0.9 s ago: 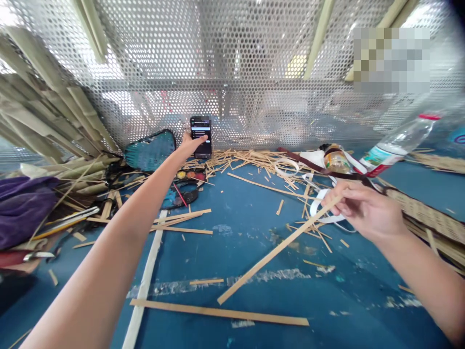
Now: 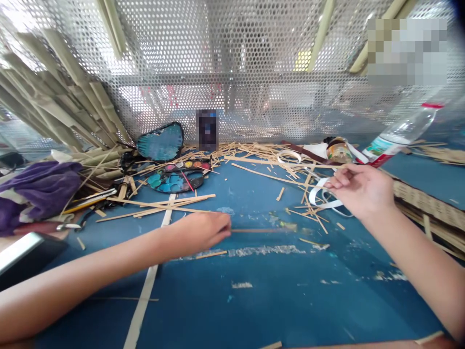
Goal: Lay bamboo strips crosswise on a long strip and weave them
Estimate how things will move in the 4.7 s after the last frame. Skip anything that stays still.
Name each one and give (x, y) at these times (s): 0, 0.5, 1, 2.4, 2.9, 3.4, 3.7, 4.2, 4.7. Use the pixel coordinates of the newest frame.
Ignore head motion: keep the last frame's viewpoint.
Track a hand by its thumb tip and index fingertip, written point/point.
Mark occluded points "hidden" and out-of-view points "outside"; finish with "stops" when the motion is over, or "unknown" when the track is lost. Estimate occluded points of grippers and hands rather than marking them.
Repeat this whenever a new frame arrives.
flat bamboo strip: (243, 231) (245, 194) (241, 194) (241, 194) (241, 194) (241, 195) (219, 204) (210, 206) (213, 200)
flat bamboo strip: hidden hidden (256, 192) (266, 201) (257, 212) (250, 218) stops
left hand: (230, 235)/(224, 236) (236, 192)/(239, 188) (184, 205)/(183, 205) (188, 184)/(188, 185) (281, 167)/(284, 164) (214, 203)/(215, 204) (205, 204)/(206, 206) (170, 207)/(163, 213) (173, 202)/(161, 208)
right hand: (346, 167)/(353, 174) (352, 166)/(356, 173) (326, 174)/(327, 181) (315, 180)/(316, 185) (307, 200)/(312, 206) (298, 195)/(291, 198) (229, 202)/(224, 204) (209, 202)/(221, 207) (208, 199)/(219, 205)

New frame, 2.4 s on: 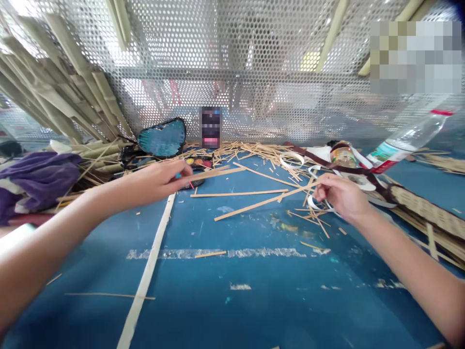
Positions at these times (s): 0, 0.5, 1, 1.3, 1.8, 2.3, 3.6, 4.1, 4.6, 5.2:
flat bamboo strip: (240, 194) (240, 194) (242, 195) (220, 203) (211, 204) (214, 199) (224, 200) stops
flat bamboo strip: (267, 202) (258, 212) (250, 218) stops
flat bamboo strip: hidden hidden hidden hidden (246, 191) (246, 191) (252, 190) (250, 152) (223, 205) (219, 206)
left hand: (189, 181)/(189, 182) (285, 168)/(288, 166) (214, 201)/(215, 203) (206, 203)/(207, 204) (169, 204)/(162, 209) (173, 198)/(160, 204) (176, 201)/(161, 204) (177, 200)/(161, 206) (170, 198)/(165, 201) (168, 204)/(165, 207)
right hand: (319, 183)/(319, 188) (310, 203)/(313, 209) (301, 197)/(293, 200) (230, 201)/(225, 203) (210, 201)/(221, 206) (209, 197)/(220, 204) (247, 189)/(247, 190) (254, 156)/(249, 150) (205, 201)/(211, 206) (209, 203)/(214, 208)

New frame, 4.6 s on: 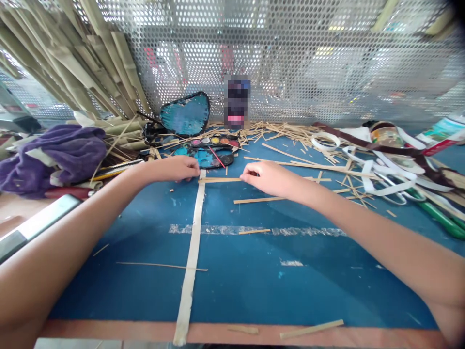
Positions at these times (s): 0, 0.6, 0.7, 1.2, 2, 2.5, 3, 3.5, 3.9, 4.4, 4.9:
flat bamboo strip: (289, 197) (289, 197) (289, 197) (289, 197) (289, 197) (289, 197) (288, 206) (268, 185) (268, 187) (268, 187) (271, 191)
flat bamboo strip: (265, 180) (258, 182) stops
left hand: (201, 174)/(195, 178) (200, 181)/(194, 185) (201, 181)/(194, 185) (202, 181)/(194, 185) (204, 182)/(195, 185) (203, 182)/(195, 185) (204, 179)/(193, 184) (197, 181)/(194, 185) (200, 182)/(194, 186) (202, 185)/(194, 186) (203, 188)/(193, 186)
right hand: (242, 177)/(246, 183) (243, 180)/(247, 187) (243, 180)/(247, 187) (243, 181)/(248, 188) (243, 180)/(254, 186) (283, 166)/(290, 177) (256, 204)/(255, 207) (217, 183)/(217, 187) (219, 186)/(219, 190) (221, 186)/(219, 189) (224, 185)/(226, 191)

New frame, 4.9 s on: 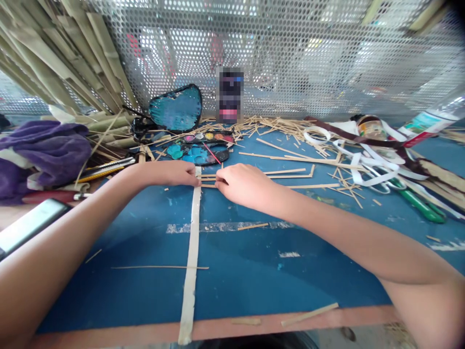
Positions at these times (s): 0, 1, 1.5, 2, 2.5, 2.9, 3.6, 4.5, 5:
flat bamboo strip: (267, 186) (255, 185) stops
flat bamboo strip: (291, 159) (289, 156) (258, 192) (259, 189) (257, 177) (257, 177) (276, 156) (256, 192) (256, 193)
left hand: (200, 185)/(189, 185) (199, 184)/(189, 183) (206, 186)/(190, 185) (207, 186)/(192, 183) (208, 186)/(189, 184) (209, 186)/(190, 185) (201, 185)/(191, 184) (194, 188)/(184, 189) (201, 191)/(185, 189)
right hand: (221, 182)/(223, 188) (286, 154)/(283, 156) (259, 191)/(261, 195) (254, 190)/(256, 193) (254, 184)/(252, 184) (253, 183)/(252, 182) (273, 154)/(274, 163) (254, 194)/(257, 201) (253, 193)/(254, 200)

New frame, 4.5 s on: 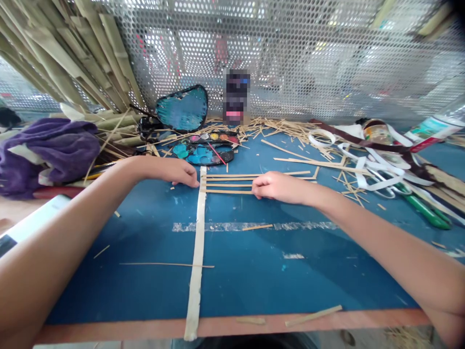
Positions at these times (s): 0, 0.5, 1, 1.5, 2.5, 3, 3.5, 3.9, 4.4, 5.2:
flat bamboo strip: (297, 155) (297, 155) (297, 155) (297, 155) (298, 155) (332, 107) (265, 199) stops
left hand: (199, 187)/(189, 188) (206, 190)/(189, 188) (208, 191)/(194, 190) (207, 192)/(202, 190) (207, 191)/(194, 190) (207, 191)/(199, 190) (195, 196)/(186, 199) (199, 196)/(187, 198) (205, 197)/(187, 198) (205, 198)/(188, 197)
right hand: (259, 195)/(261, 202) (257, 194)/(259, 201) (256, 188)/(265, 195) (270, 189)/(270, 195) (297, 154)/(295, 154) (331, 113)/(328, 108) (258, 197)/(254, 199) (256, 196)/(251, 198) (254, 198)/(250, 201) (306, 191)/(304, 193)

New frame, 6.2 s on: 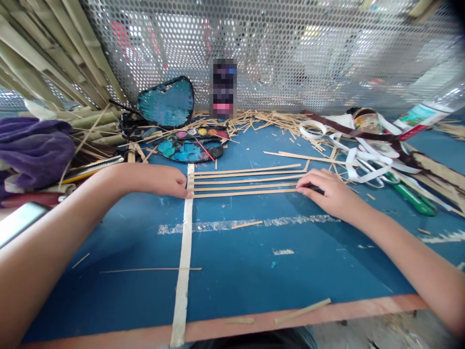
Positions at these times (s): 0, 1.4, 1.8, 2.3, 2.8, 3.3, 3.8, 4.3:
flat bamboo strip: (307, 158) (318, 133) (246, 185) (227, 157) (232, 130) (264, 149) (270, 146) (275, 144)
flat bamboo strip: (318, 159) (326, 137) (269, 186) (342, 144) (312, 144) (294, 156) (291, 159) (269, 135)
left hand: (193, 198)/(176, 197) (187, 192)/(175, 199) (188, 185)/(187, 194) (195, 161)/(185, 169) (207, 145)/(216, 143) (271, 136)/(264, 140) (262, 129)/(266, 135) (241, 127)/(237, 131)
right hand: (298, 188)/(299, 191) (337, 142)/(331, 140) (278, 187)/(278, 189) (339, 149)/(335, 149) (319, 151)/(311, 147) (305, 165)/(295, 165) (307, 165)/(300, 174) (341, 138)/(330, 141)

